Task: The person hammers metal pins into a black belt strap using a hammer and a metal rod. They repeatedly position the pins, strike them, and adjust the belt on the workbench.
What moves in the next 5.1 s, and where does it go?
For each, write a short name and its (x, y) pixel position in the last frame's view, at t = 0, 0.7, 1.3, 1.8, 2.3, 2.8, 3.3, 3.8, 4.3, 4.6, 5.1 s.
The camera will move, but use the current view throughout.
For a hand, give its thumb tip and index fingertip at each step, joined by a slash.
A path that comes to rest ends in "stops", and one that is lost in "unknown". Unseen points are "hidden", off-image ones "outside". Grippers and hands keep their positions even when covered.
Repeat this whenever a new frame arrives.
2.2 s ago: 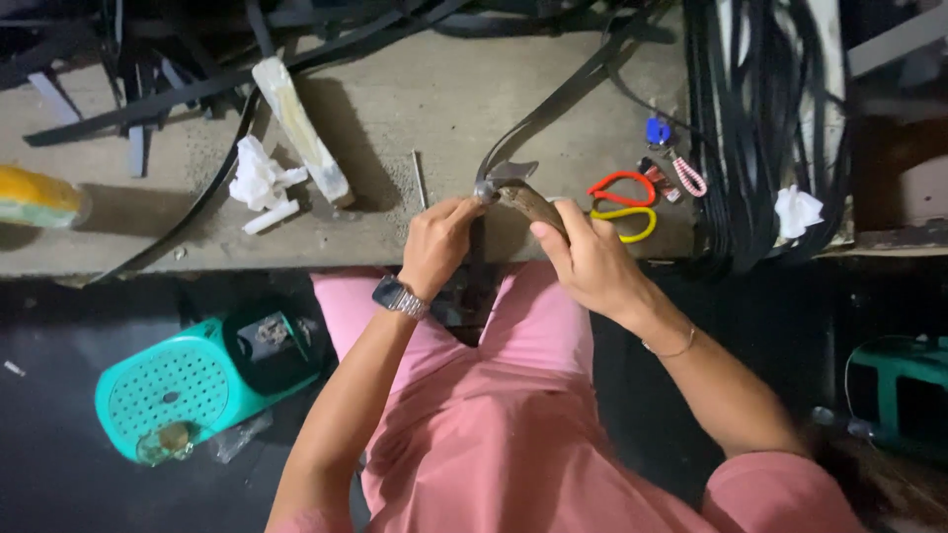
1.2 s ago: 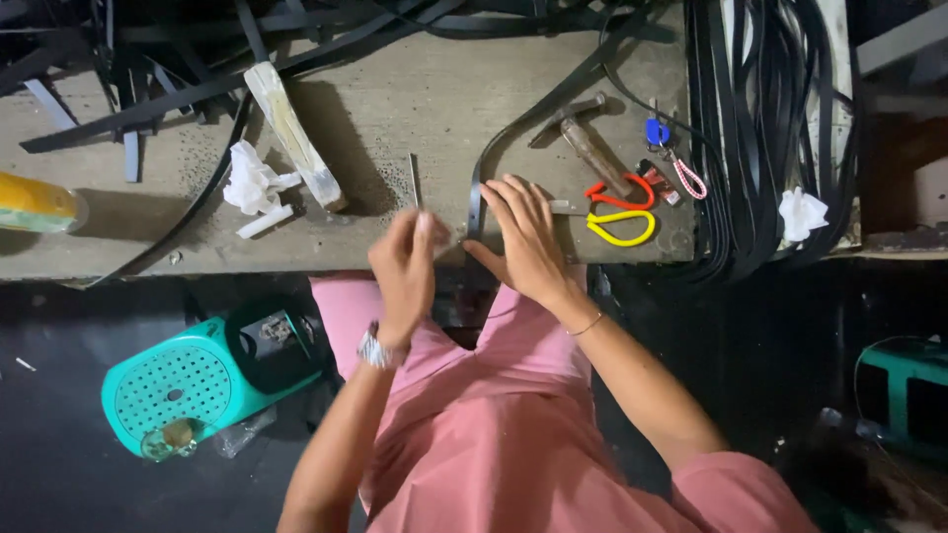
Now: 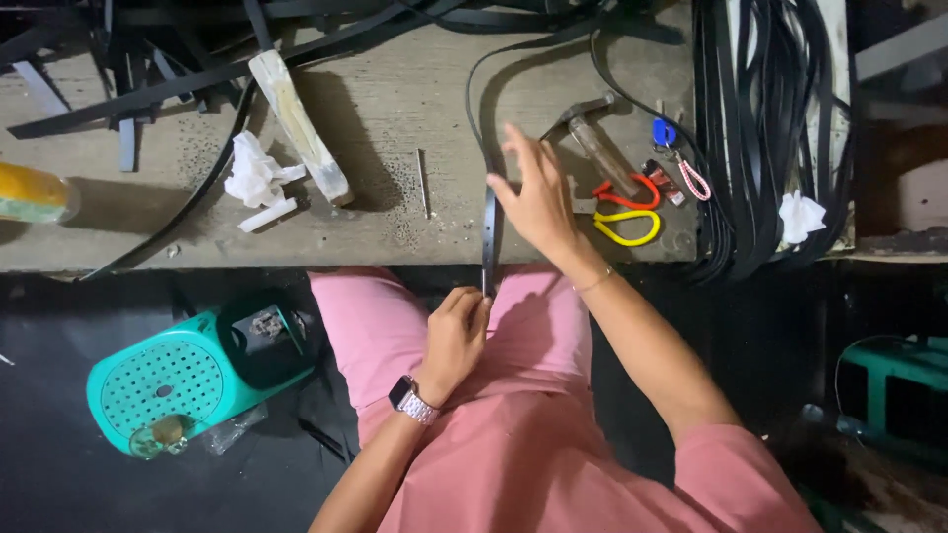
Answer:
wooden-handled hammer: (595, 144) (595, 144) (595, 144) (595, 144) (595, 144) (595, 144) (595, 137) (537, 216) (582, 177) (583, 140) (583, 140)
thin metal punch rod: (484, 286) (487, 296) (427, 217) (459, 194) (463, 198) (471, 203) (479, 210) (483, 210) (482, 210) (482, 208) (437, 250)
left hand: (485, 300)/(488, 304) (491, 309)/(491, 313) (436, 223)/(442, 216) (471, 201)/(474, 199) (478, 207)/(480, 203) (475, 211)/(480, 207) (472, 218)/(481, 215) (474, 219)/(479, 217) (476, 219)/(482, 217) (476, 217)/(482, 215) (441, 241)/(451, 260)
right hand: (491, 174)/(505, 128) (481, 249)/(476, 207) (480, 256)/(476, 214) (478, 257)/(476, 197) (477, 257)/(475, 198) (477, 258)/(477, 201) (590, 155)/(610, 138) (542, 241)/(544, 216) (581, 205)/(591, 210) (549, 174)/(556, 144) (478, 243)/(490, 192)

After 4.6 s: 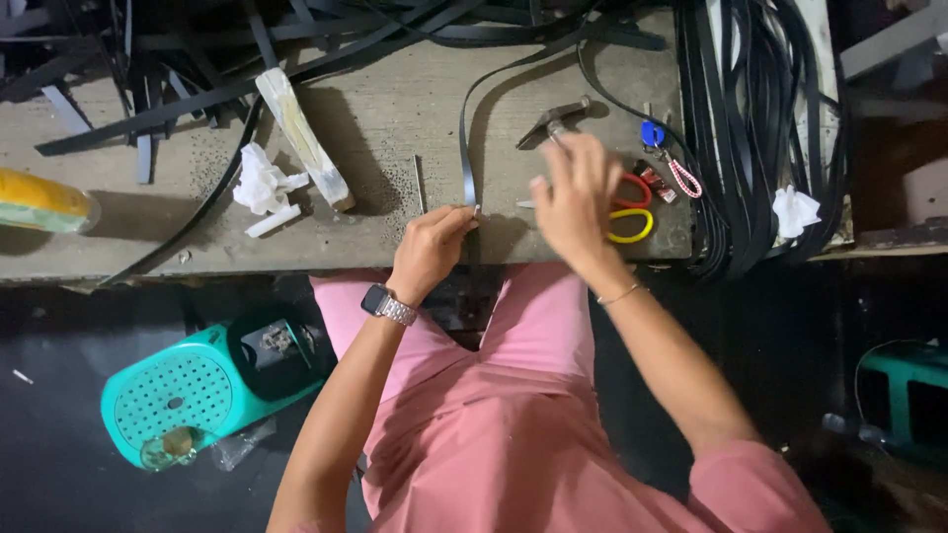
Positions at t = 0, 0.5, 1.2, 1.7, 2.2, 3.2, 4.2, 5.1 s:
black belt strap with holes: (464, 145) (464, 145) (463, 199) (470, 206) (481, 193) (546, 178) hidden hidden
thin metal punch rod: (476, 212) (431, 251) (449, 286) (492, 290) (407, 224) (400, 222) (400, 222) (433, 208)
left hand: (469, 220)/(474, 217) (432, 239)/(443, 258) (462, 296)/(473, 307) (492, 303)/(493, 306) (417, 236)/(411, 237) (514, 142)/(493, 141) outside (424, 213)/(421, 212)
right hand: (539, 177)/(543, 147) (471, 244)/(482, 195) (447, 270)/(447, 231) (487, 257)/(460, 238) (504, 228)/(475, 202) (650, 196)/(637, 192) unknown

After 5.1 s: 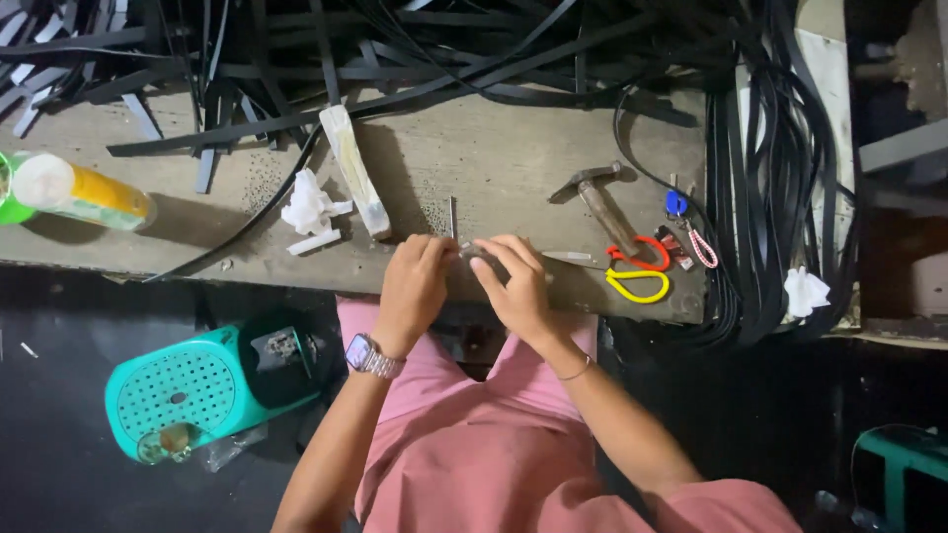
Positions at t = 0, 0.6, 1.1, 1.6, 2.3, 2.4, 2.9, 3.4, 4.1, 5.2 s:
thin metal punch rod: (464, 249) (502, 291) (524, 303) (516, 335) hidden hidden hidden (506, 359) (507, 372) (469, 323)
left hand: (455, 253)/(452, 251) (490, 295)/(488, 291) (511, 329)/(525, 318) (515, 335)/(517, 328) (517, 346)/(526, 334) (518, 346)/(527, 334) (506, 335)/(517, 321) (514, 352)/(520, 343) (515, 361)/(523, 357) (316, 260)/(322, 259)
right hand: (474, 258)/(474, 245) (516, 289)/(509, 283) (538, 294)/(531, 286) (518, 320)/(511, 322) (502, 325)/(501, 322) (501, 325)/(499, 323) (500, 327)/(495, 329) (501, 359)/(496, 353) (497, 363)/(494, 356) (482, 334)/(467, 339)

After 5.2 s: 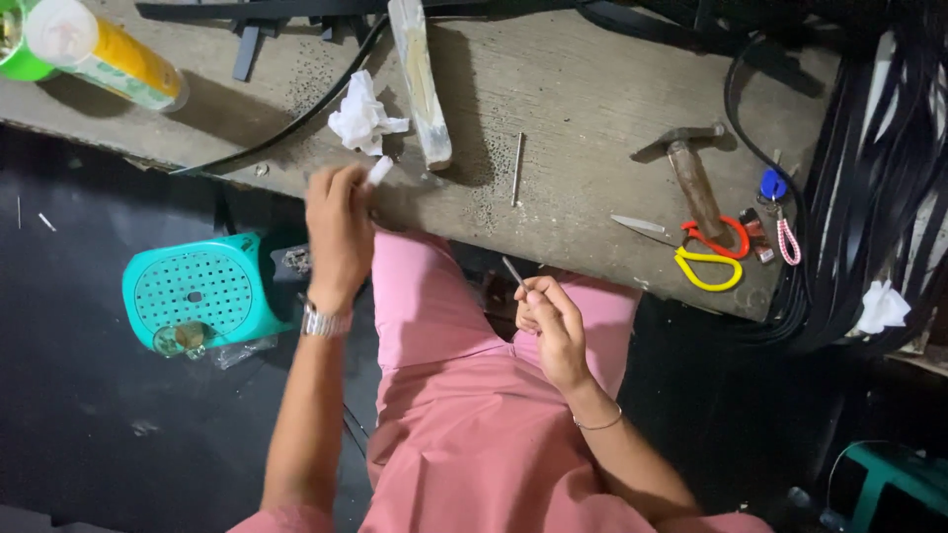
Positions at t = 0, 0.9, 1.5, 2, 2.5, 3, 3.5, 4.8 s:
thin metal punch rod: (517, 277) (594, 296) (615, 321) (609, 322) (612, 313) (607, 313) (603, 310) (614, 313)
small white wax stick: (376, 173) (529, 261) (559, 288) (555, 286) (553, 286) (550, 287) (546, 285) (554, 288)
left hand: (365, 179)/(371, 179) (516, 266)/(532, 252) (544, 291)/(563, 277) (546, 293)/(554, 274) (544, 293)/(553, 276) (540, 293)/(550, 278) (539, 293)/(549, 279) (545, 295)/(555, 283)
right hand: (533, 292)/(515, 294) (602, 317)/(596, 302) (626, 338)/(614, 322) (605, 328)/(606, 316) (617, 318)/(612, 308) stops

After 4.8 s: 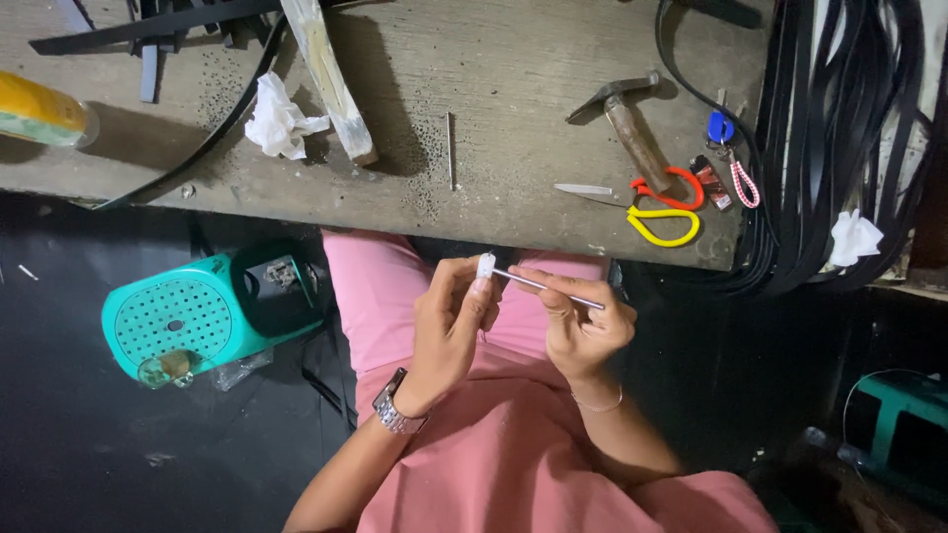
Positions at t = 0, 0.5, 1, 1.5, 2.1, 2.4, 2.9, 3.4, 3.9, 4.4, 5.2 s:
thin metal punch rod: (547, 289) (556, 274) (536, 270) (538, 271) (533, 268) (549, 266) (703, 269) (802, 253) hidden hidden (584, 250)
small white wax stick: (484, 272) (482, 273) (486, 275) (497, 283) (444, 267) (398, 242) (326, 203) (258, 166) stops
plain black belt strap: hidden hidden hidden hidden hidden hidden hidden (789, 158) (637, 130) (611, 149) (652, 151)
left hand: (480, 281)/(491, 267) (478, 279)/(490, 268) (484, 284)/(492, 269) (499, 293)/(501, 275) (443, 274)/(445, 255) (294, 188)/(290, 183) (263, 160)/(265, 159) (356, 205)/(366, 205) (577, 233)/(585, 245) (522, 256)/(528, 257) (523, 284)/(542, 288)
right hand: (545, 288)/(546, 282) (563, 271)/(562, 266) (555, 259)/(544, 247) (555, 264)/(550, 247) (553, 265)/(548, 245) (567, 241)/(551, 238) (711, 258)/(706, 252) (787, 234)/(780, 241) (582, 259)/(582, 269) (569, 212)/(553, 226) (587, 220)/(568, 214)

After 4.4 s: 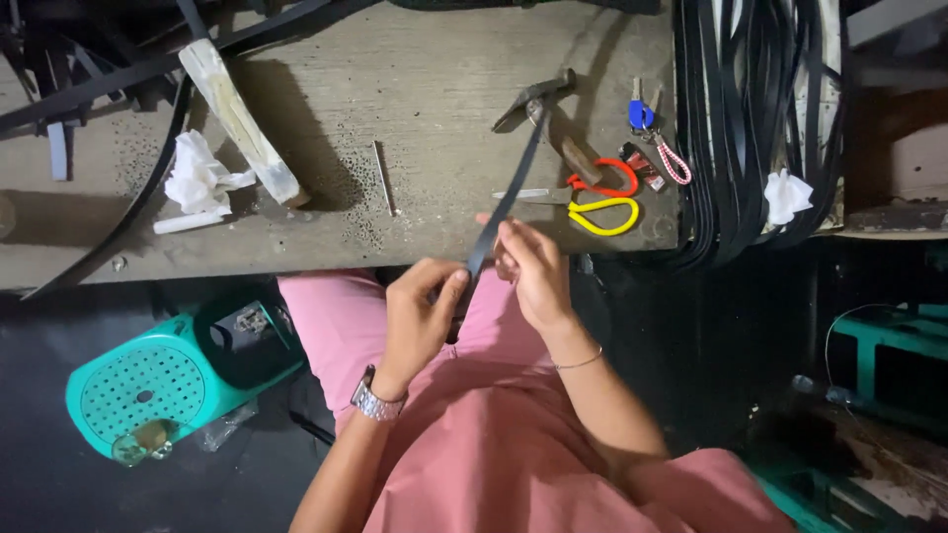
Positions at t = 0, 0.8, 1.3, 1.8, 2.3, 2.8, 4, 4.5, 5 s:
thin metal punch rod: hidden (527, 254) (489, 176) (453, 101) (457, 217) (457, 217) (410, 206) (418, 190) (419, 191)
plain black belt strap: (526, 155) (568, 150) (558, 164) (430, 139) (431, 134) stops
left hand: (465, 271)/(472, 271) (474, 298)/(493, 298) (467, 297)/(486, 298) (433, 286)/(439, 281) (438, 276)/(440, 270) (435, 251)/(444, 233) (409, 196)/(416, 194) (427, 194)/(433, 194) (429, 194)/(434, 196)
right hand: (502, 221)/(490, 236) (524, 225)/(506, 222) (552, 190)/(531, 201) (433, 104)/(441, 132) (454, 192)/(438, 201) (453, 190)/(437, 201) (443, 237)/(442, 202) (439, 246)/(433, 194) (439, 245)/(433, 196)

